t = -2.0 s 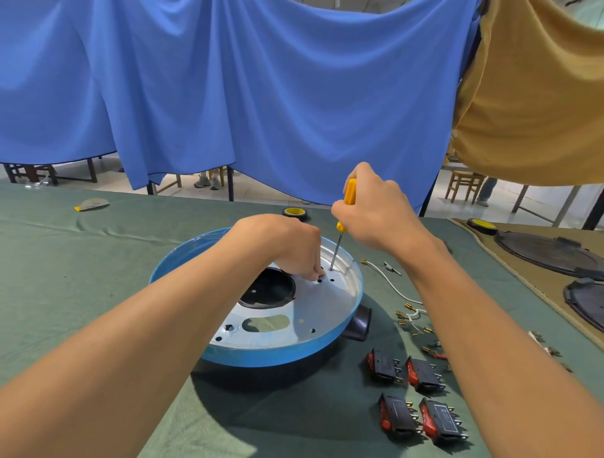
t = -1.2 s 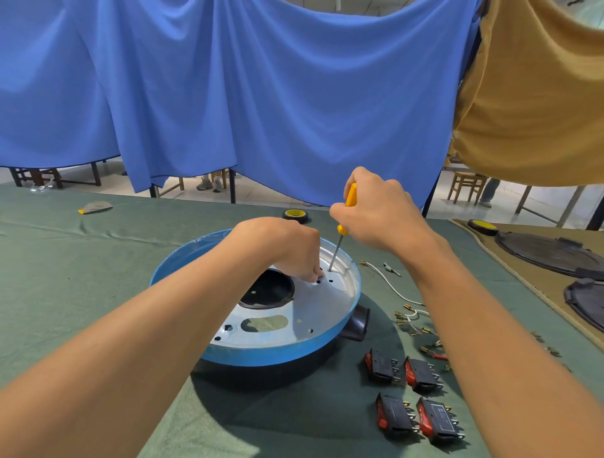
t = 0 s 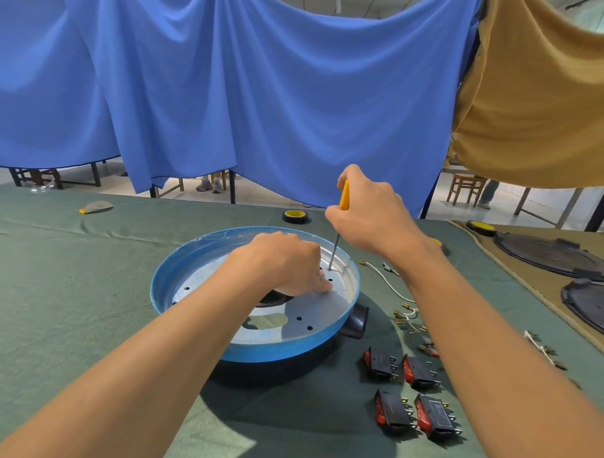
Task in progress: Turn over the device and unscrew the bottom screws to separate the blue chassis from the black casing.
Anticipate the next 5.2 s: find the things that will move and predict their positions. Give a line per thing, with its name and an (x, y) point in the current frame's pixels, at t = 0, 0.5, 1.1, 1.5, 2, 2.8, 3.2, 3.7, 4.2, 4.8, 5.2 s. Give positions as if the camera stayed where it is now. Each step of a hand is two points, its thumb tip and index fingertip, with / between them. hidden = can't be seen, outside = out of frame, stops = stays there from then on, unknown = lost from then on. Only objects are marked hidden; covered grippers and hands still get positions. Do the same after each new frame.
yellow-handled screwdriver: (341, 219) (341, 222) (336, 222) (344, 225) (343, 225) (346, 227) (347, 227) (344, 225) (344, 226) stops
right hand: (335, 205)/(341, 190) (333, 198)/(345, 198) (325, 203)/(338, 200) (335, 205)/(351, 203) (331, 209)/(353, 195) (340, 205)/(352, 200) (338, 193)/(356, 199) (341, 201)/(353, 197) (336, 209)/(350, 196) (336, 192)/(358, 208) (338, 195)/(357, 210)

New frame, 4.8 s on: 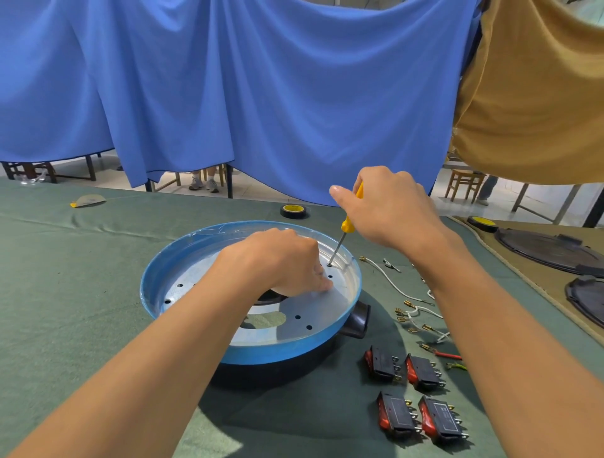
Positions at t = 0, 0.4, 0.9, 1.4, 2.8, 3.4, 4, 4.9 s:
yellow-handled screwdriver: (348, 223) (349, 223) (345, 219) (339, 213) (341, 211) (345, 219) (341, 220) (345, 223)
right hand: (337, 185)/(359, 201) (339, 187)/(358, 203) (343, 195)/(355, 183) (343, 198)/(335, 170) (343, 187)/(340, 169) (326, 183)/(350, 189) (338, 191)/(352, 190) (346, 192)/(357, 184)

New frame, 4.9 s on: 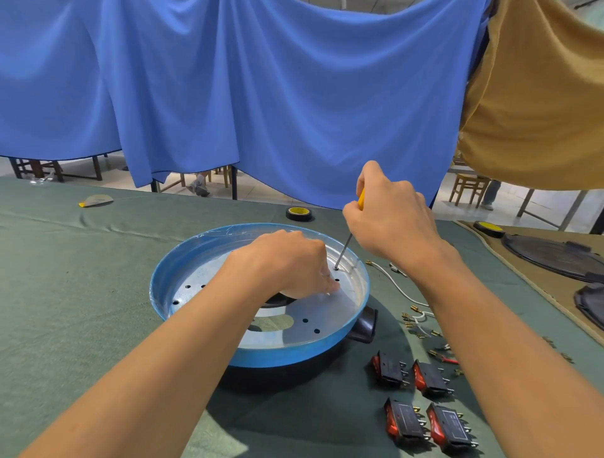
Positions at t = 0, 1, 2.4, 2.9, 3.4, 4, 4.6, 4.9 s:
yellow-handled screwdriver: (353, 227) (354, 225) (354, 219) (343, 217) (348, 217) (353, 231) (359, 231) (350, 226)
right hand: (354, 196)/(366, 189) (346, 188)/(367, 198) (354, 200)/(366, 177) (338, 202)/(334, 181) (339, 188)/(349, 173) (328, 177)/(358, 200) (370, 199)/(383, 195) (340, 197)/(360, 199)

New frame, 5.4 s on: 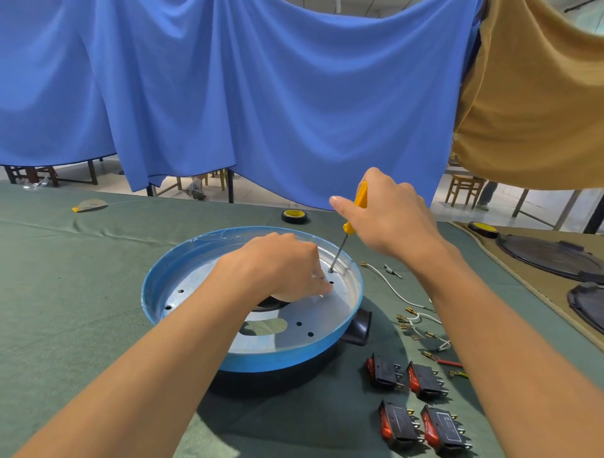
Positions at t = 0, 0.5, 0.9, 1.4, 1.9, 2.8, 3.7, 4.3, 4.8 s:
right hand: (335, 196)/(361, 198) (347, 203)/(362, 190) (331, 197)/(339, 170) (320, 194)/(347, 193) (349, 199)/(365, 191) (343, 204)/(355, 178) (338, 195)/(359, 191) (347, 199)/(361, 194) (346, 203)/(362, 194)

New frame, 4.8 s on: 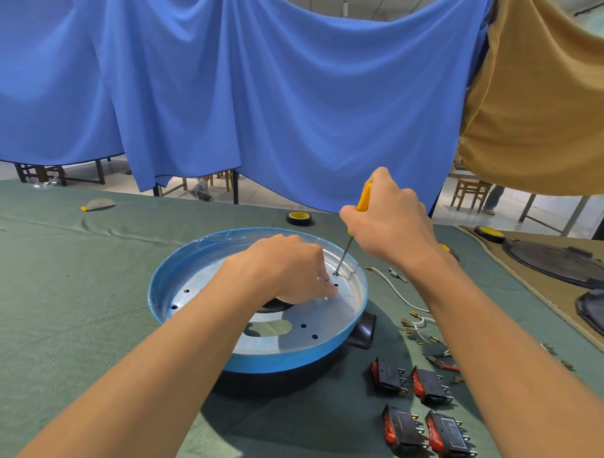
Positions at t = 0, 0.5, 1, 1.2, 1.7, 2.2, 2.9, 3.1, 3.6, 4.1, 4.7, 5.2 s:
yellow-handled screwdriver: (354, 227) (353, 223) (356, 223) (353, 224) (354, 227) (353, 227) (389, 188) (394, 184) (372, 217) (405, 237) (406, 262) (387, 209)
long silver screw: hidden hidden hidden hidden (334, 274) (336, 273) (343, 278) (344, 266) (344, 240) hidden hidden (404, 274)
left hand: (341, 284)/(330, 274) (341, 283)/(331, 273) (327, 268)/(313, 254) (320, 253)/(323, 249) (330, 266)/(333, 268) (335, 265)/(339, 269) (344, 256)/(336, 256) (340, 244)/(334, 247) (339, 226)/(334, 234) (339, 230)/(332, 235) (334, 239)/(330, 242) (339, 302)/(307, 284)
right hand: (351, 206)/(367, 198) (346, 205)/(356, 187) (351, 202)/(366, 197) (350, 197)/(368, 203) (347, 195)/(367, 202) (343, 204)/(357, 187) (391, 166)/(403, 169) (398, 148)/(407, 166) (346, 234)/(345, 240) (393, 270)/(398, 266) (395, 284)/(412, 274) (377, 182)/(375, 182)

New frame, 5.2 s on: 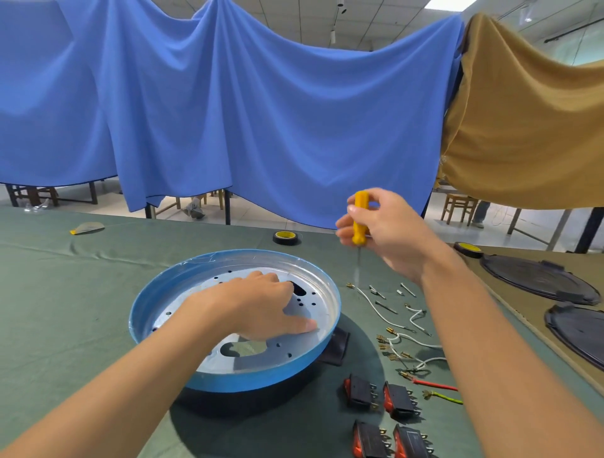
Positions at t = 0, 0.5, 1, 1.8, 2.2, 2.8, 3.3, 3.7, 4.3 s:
yellow-handled screwdriver: (360, 231) (320, 240) (315, 254) (344, 237) (342, 235) (325, 269) (325, 289) (397, 261) (384, 282)
round blue and black appliance: (237, 322) (237, 322) (237, 321) (220, 315) (226, 320) (198, 293) (213, 300) (237, 303) (236, 305)
left hand: (316, 321)/(288, 303) (312, 323)/(293, 295) (311, 320)/(294, 289) (298, 308)/(257, 277) (308, 324)/(272, 296) (270, 261)/(249, 256) (298, 284)/(264, 274) (312, 304)/(282, 286) (310, 303)/(282, 283)
right hand: (349, 207)/(348, 207) (310, 218)/(318, 217) (298, 240)/(317, 251) (337, 242)/(343, 248) (338, 241)/(340, 247) (331, 278)/(328, 281) (325, 299)/(332, 300) (385, 290)/(391, 282) (382, 309)/(379, 307)

